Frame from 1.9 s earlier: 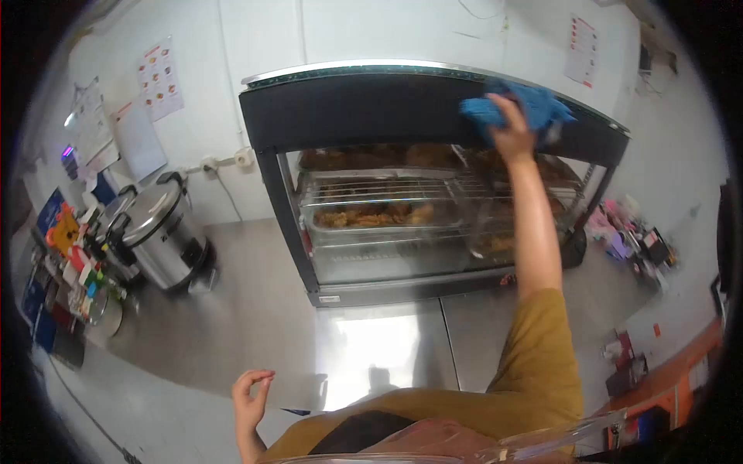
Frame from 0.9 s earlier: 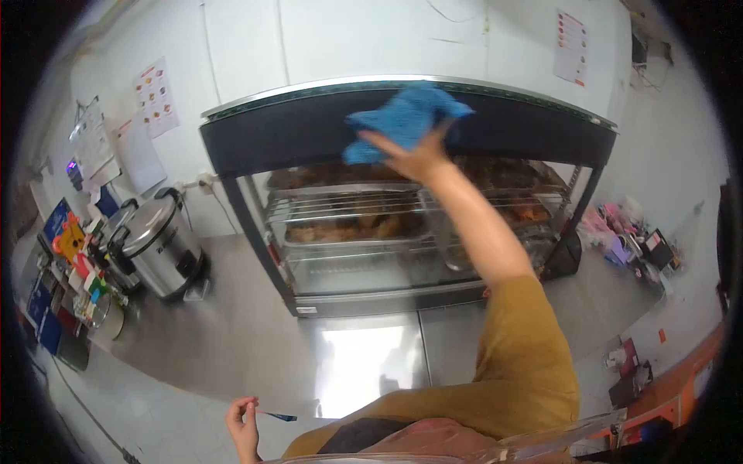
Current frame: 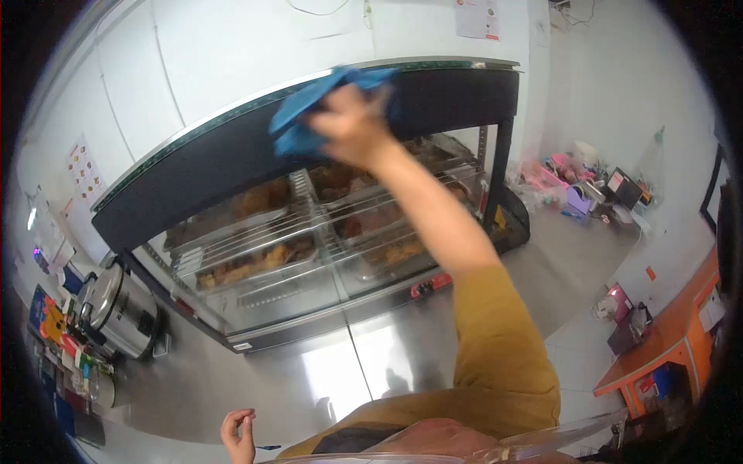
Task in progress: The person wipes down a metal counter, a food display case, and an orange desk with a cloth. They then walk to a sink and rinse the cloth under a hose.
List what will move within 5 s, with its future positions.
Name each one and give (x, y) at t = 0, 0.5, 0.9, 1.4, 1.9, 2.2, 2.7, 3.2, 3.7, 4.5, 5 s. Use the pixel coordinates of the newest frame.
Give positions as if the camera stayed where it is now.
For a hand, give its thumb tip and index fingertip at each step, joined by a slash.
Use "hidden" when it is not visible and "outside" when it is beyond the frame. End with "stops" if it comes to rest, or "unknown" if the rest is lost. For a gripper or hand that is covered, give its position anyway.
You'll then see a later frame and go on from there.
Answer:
blue cleaning cloth: (329, 109) (520, 116) (505, 172) (496, 207) (480, 272) (438, 287) (448, 285) (429, 298) (377, 318) (288, 347) (241, 352)
left hand: (241, 416)/(243, 413) (243, 410)/(243, 407) (268, 392)/(270, 388) (279, 378)/(281, 374) (266, 402)/(270, 400) (263, 409)/(267, 406) (262, 420)/(265, 417) (263, 426)/(267, 423) (232, 453)/(233, 449) outside outside
right hand: (322, 140)/(312, 125) (519, 120)/(528, 112) (508, 173)/(516, 166) (498, 210)/(507, 203) (474, 264)/(485, 263) (427, 284)/(437, 278) (452, 282)/(461, 280) (419, 291)/(431, 291) (386, 300)/(397, 301) (297, 335)/(305, 330) (230, 356)/(229, 346)

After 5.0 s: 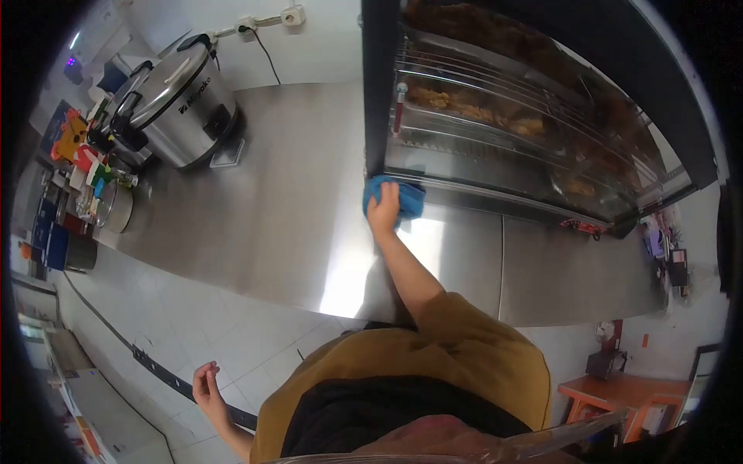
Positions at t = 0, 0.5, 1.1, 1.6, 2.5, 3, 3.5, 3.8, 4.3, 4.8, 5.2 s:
blue cleaning cloth: (395, 198) (267, 239) (202, 403) (138, 379) (77, 352) (63, 333) (57, 323) (53, 306) (49, 299) (47, 295) (46, 291)
left hand: (208, 371)/(210, 366) (224, 360)/(226, 356) (204, 413)/(207, 403) (132, 390)/(134, 385) (81, 352)/(79, 348) (61, 334)/(60, 336) (55, 329)/(53, 329) (49, 311)/(47, 310) (51, 311)/(50, 310) (45, 296)/(45, 296) (43, 294)/(43, 294)
right hand: (373, 198)/(380, 185) (276, 226)/(272, 218) (190, 407)/(190, 403) (137, 360)/(137, 359) (73, 349)/(72, 352) (66, 329)/(66, 329) (59, 316)/(59, 316) (57, 298)/(58, 297) (45, 293)/(45, 292) (50, 290)/(50, 290) (49, 286)/(49, 285)

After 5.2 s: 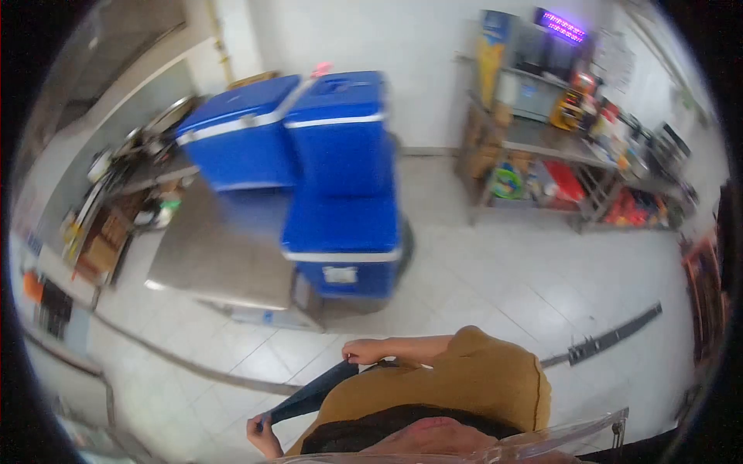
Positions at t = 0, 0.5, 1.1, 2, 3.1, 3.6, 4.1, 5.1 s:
blue cleaning cloth: (306, 397) (211, 408) (139, 422) (97, 397) (67, 334) (58, 322) (57, 290) (40, 290)
left hand: (267, 415)/(263, 416) (189, 434)/(190, 435) (144, 441)/(146, 442) (105, 425)/(107, 426) (65, 339)/(67, 340) (53, 323)/(56, 323) (57, 304)/(56, 301) (39, 294)/(39, 294)
right hand: (350, 363)/(346, 359) (216, 377)/(215, 377) (129, 405)/(136, 398) (89, 375)/(90, 372) (66, 332)/(69, 334) (59, 325)/(57, 324) (54, 298)/(53, 301) (41, 285)/(41, 286)

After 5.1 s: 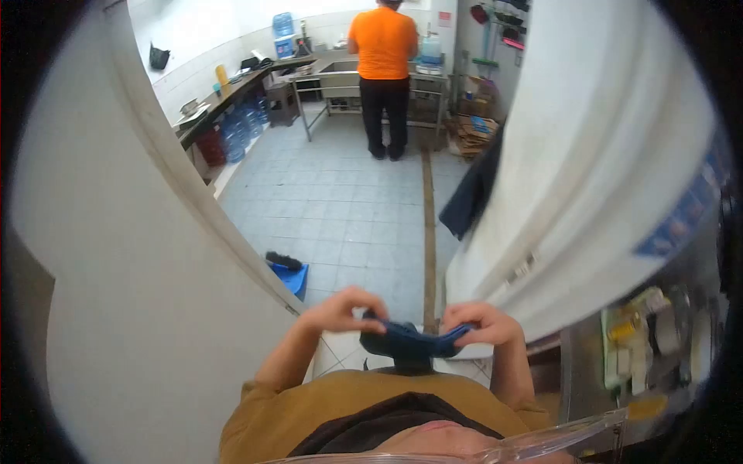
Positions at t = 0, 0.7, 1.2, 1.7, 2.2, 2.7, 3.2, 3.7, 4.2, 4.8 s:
blue cleaning cloth: (412, 342) (336, 181) (326, 128) (311, 90) (314, 75) (330, 56) (343, 54) (379, 57) (383, 80) (385, 84)
left hand: (381, 329)/(380, 321) (321, 185)/(323, 186) (314, 132)/(315, 125) (304, 95)/(302, 95) (308, 74)/(307, 75) (323, 53)/(327, 54) (319, 59)/(320, 59) (329, 59)/(329, 58) (335, 61)/(336, 61) (337, 61)/(337, 62)
right hand: (457, 341)/(446, 333) (347, 172)/(345, 174) (335, 128)/(336, 123) (320, 84)/(320, 84) (319, 74)/(320, 75) (328, 60)/(332, 58) (349, 51)/(343, 52) (376, 59)/(382, 56) (383, 77)/(385, 80) (384, 83)/(386, 84)

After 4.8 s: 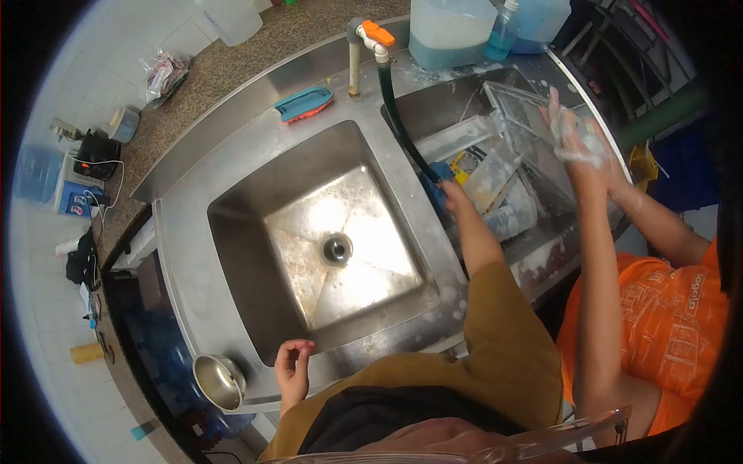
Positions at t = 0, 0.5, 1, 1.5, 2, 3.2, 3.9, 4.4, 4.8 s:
blue cleaning cloth: (438, 186) (459, 195) (336, 275) (316, 303) (320, 307) (273, 326) (261, 323) (257, 327) (251, 329)
left hand: (305, 348)/(305, 346) (327, 335)/(328, 330) (328, 287)/(316, 265) (322, 317)/(303, 288) (276, 298)/(277, 289) (234, 314)/(228, 303) (209, 335)/(202, 330) (191, 349)/(184, 345) (173, 364)/(167, 356)
right hand: (436, 183)/(434, 177) (459, 176)/(457, 177) (326, 269)/(331, 242) (299, 287)/(301, 273) (344, 294)/(345, 265) (285, 305)/(278, 299) (294, 297)/(288, 289) (307, 290)/(298, 282) (316, 284)/(309, 277)

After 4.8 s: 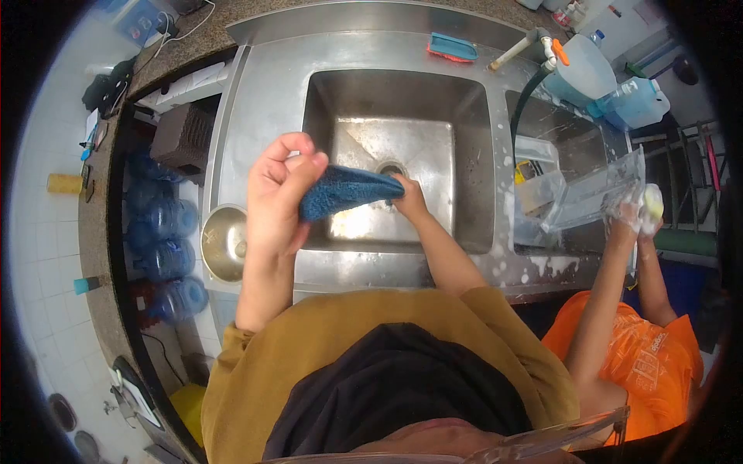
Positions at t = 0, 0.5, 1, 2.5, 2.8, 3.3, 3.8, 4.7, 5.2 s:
blue cleaning cloth: (347, 191) (286, 207) (382, 153) (382, 184) (389, 189) (387, 179) (379, 172) (386, 154) (395, 182)
left hand: (318, 161)/(311, 149) (258, 127)/(248, 80) (372, 123)/(369, 109) (350, 155)/(383, 166) (366, 169)/(383, 168) (404, 207)/(398, 185) (382, 190)/(392, 179) (401, 177)/(391, 176) (395, 205)/(381, 184)
right hand: (392, 190)/(390, 181) (405, 175)/(403, 175) (396, 215)/(408, 167) (361, 204)/(358, 188) (405, 189)/(407, 169) (395, 171)/(380, 160) (396, 164)/(379, 138) (377, 146)/(388, 135) (445, 146)/(451, 141)

